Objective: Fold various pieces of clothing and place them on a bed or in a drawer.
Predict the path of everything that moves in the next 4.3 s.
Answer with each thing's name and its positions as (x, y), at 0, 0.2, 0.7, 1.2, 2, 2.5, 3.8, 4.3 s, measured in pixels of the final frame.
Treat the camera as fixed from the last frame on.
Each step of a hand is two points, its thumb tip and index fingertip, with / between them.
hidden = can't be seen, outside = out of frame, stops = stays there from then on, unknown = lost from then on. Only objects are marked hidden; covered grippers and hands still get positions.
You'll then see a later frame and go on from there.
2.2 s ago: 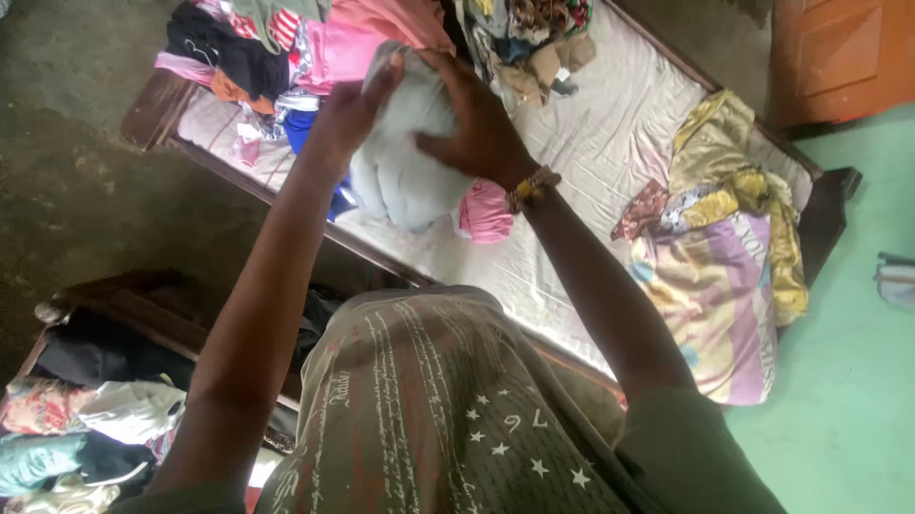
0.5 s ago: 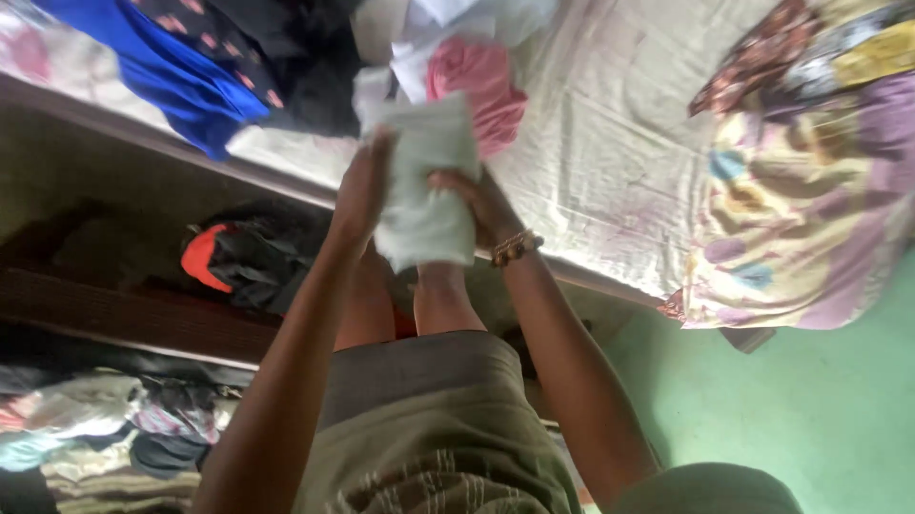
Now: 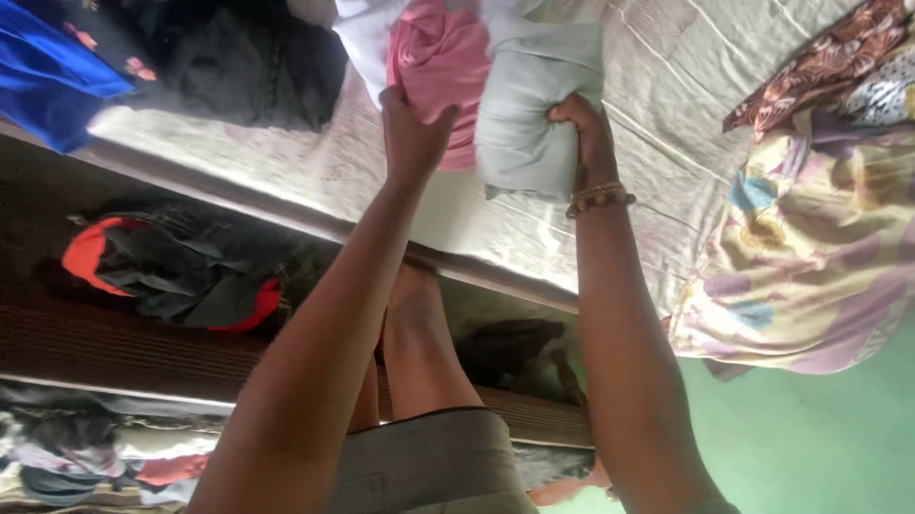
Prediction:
pale gray garment: (535, 111) (473, 116) (226, 391) outside outside hidden hidden hidden
pink garment: (440, 79) (495, 121) (495, 121) (495, 121) (495, 121) (495, 121) (534, 155) (481, 434)
left hand: (453, 105)/(405, 83) (438, 95)/(434, 80) (148, 378)/(199, 333) outside outside unknown
right hand: (557, 104)/(549, 92) (502, 112)/(494, 101) (207, 386)/(202, 331) outside outside unknown

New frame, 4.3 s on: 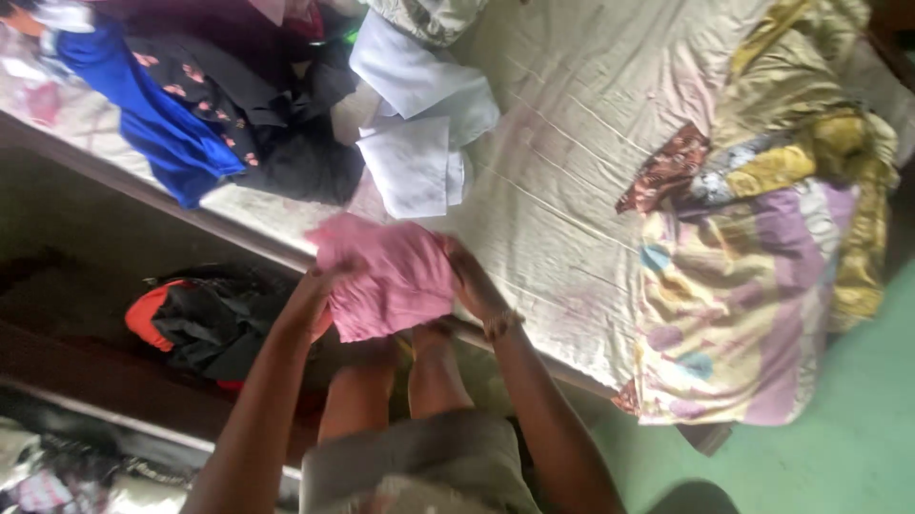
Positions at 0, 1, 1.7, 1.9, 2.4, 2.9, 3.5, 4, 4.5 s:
pink garment: (386, 276) (404, 158) (417, 140) (487, 109) (483, 75) (547, 68) (559, 42) (434, 17) outside
left hand: (369, 250)/(376, 239) (248, 174)/(264, 144) (350, 170)/(361, 62) (686, 373)/(845, 97) unknown
right hand: (421, 282)/(415, 267) (467, 319)/(476, 227) (709, 330)/(834, 260) (861, 285)/outside (910, 240)/outside outside unknown

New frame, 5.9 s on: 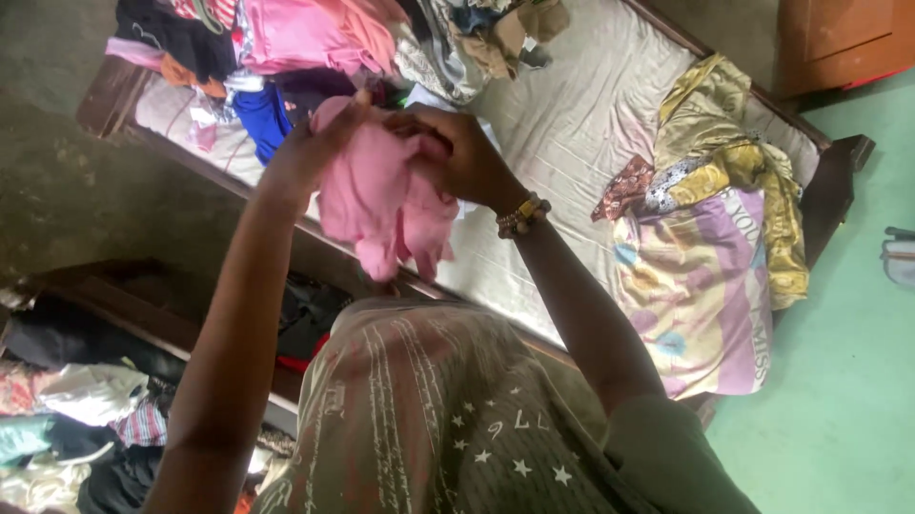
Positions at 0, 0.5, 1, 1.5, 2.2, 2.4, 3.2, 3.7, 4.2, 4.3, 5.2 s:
pink garment: (383, 186) (399, 140) (371, 188) (398, 149) (313, 228) (265, 312) outside outside outside outside outside
left hand: (349, 103)/(361, 112) (379, 165)/(366, 113) (343, 121)/(366, 125) (360, 159)/(342, 148) (278, 246)/(254, 229) (242, 318)/(187, 328) outside outside outside outside outside
right hand: (401, 161)/(384, 116) (448, 94)/(435, 90) (392, 214)/(369, 112) (409, 151)/(424, 119) (317, 248)/(325, 187) (280, 306)/(270, 274) outside/(182, 511) outside outside outside outside

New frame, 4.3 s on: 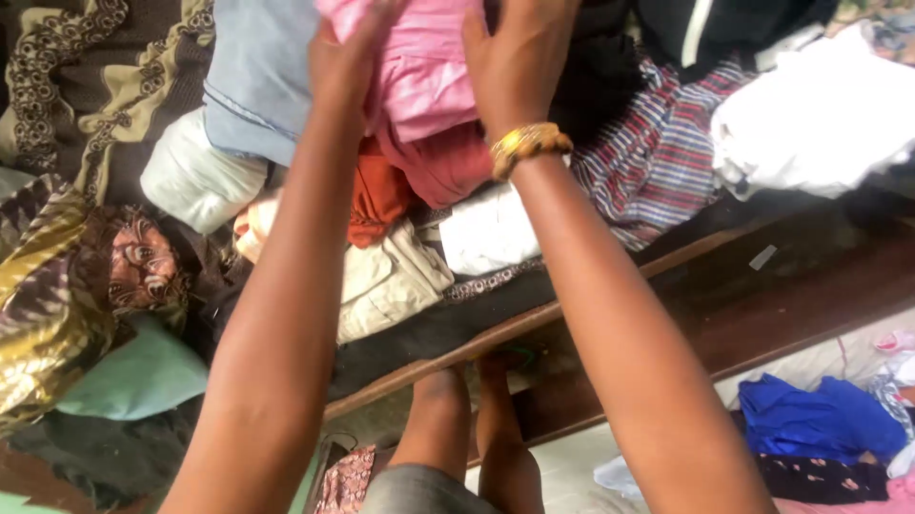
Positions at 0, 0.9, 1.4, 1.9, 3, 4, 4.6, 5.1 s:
pink garment: (417, 64) (593, 195) stops
royal blue garment: (818, 420) (818, 420) (818, 420) outside outside outside outside outside
left hand: (382, 6)/(374, 11) (514, 152)/(482, 119) outside outside outside outside outside outside
right hand: (426, 33)/outside (519, 145)/(523, 123) outside outside outside outside outside unknown

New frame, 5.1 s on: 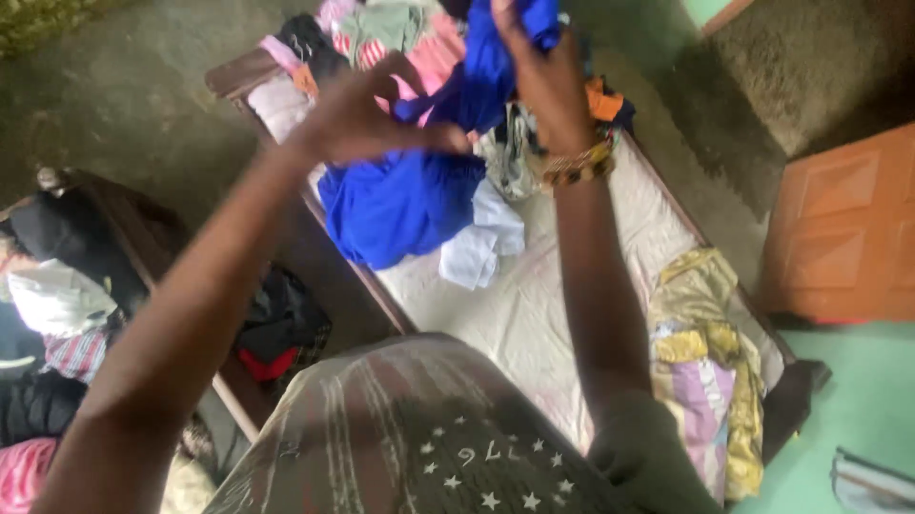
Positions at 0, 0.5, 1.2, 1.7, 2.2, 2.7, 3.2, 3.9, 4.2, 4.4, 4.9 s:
royal blue garment: (422, 171) (421, 76) (409, 96) (433, 98) (469, 73) (458, 55) (424, 118) (405, 126) (424, 144) (441, 152) (381, 226)
left hand: (444, 137)/(412, 92) (384, 18)/(398, 1) outside (305, 31)/outside (460, 64)/outside (438, 29)/outside (450, 32)/(435, 53) (414, 57)/(388, 36) (400, 68)/(370, 54) (414, 155)/(398, 142) (355, 207)/(335, 186)
right hand: (497, 7)/(495, 39) (534, 61)/(555, 2) (495, 68)/(473, 44) (593, 121)/(616, 45) (549, 13)/outside outside (448, 130)/(471, 19) (433, 142)/(479, 28) (445, 144)/(475, 79) (455, 137)/(463, 119) (427, 235)/(425, 232)

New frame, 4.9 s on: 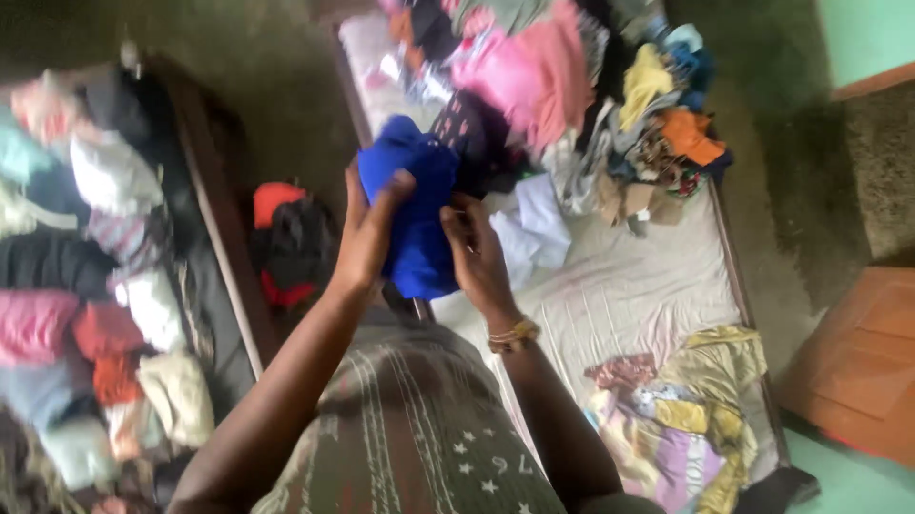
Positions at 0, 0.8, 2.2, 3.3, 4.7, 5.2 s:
royal blue garment: (412, 207) (277, 312) (213, 319) (167, 392) (89, 401) hidden
left hand: (393, 181)/(382, 150) (214, 316)/(230, 267) (151, 358)/(163, 306) (189, 373)/(147, 384) (13, 444)/(16, 430) unknown
right hand: (455, 230)/(454, 225) (319, 292)/(324, 268) (230, 369)/(226, 276) (236, 383)/(212, 316) (185, 378)/(165, 374) (102, 367)/(93, 358)

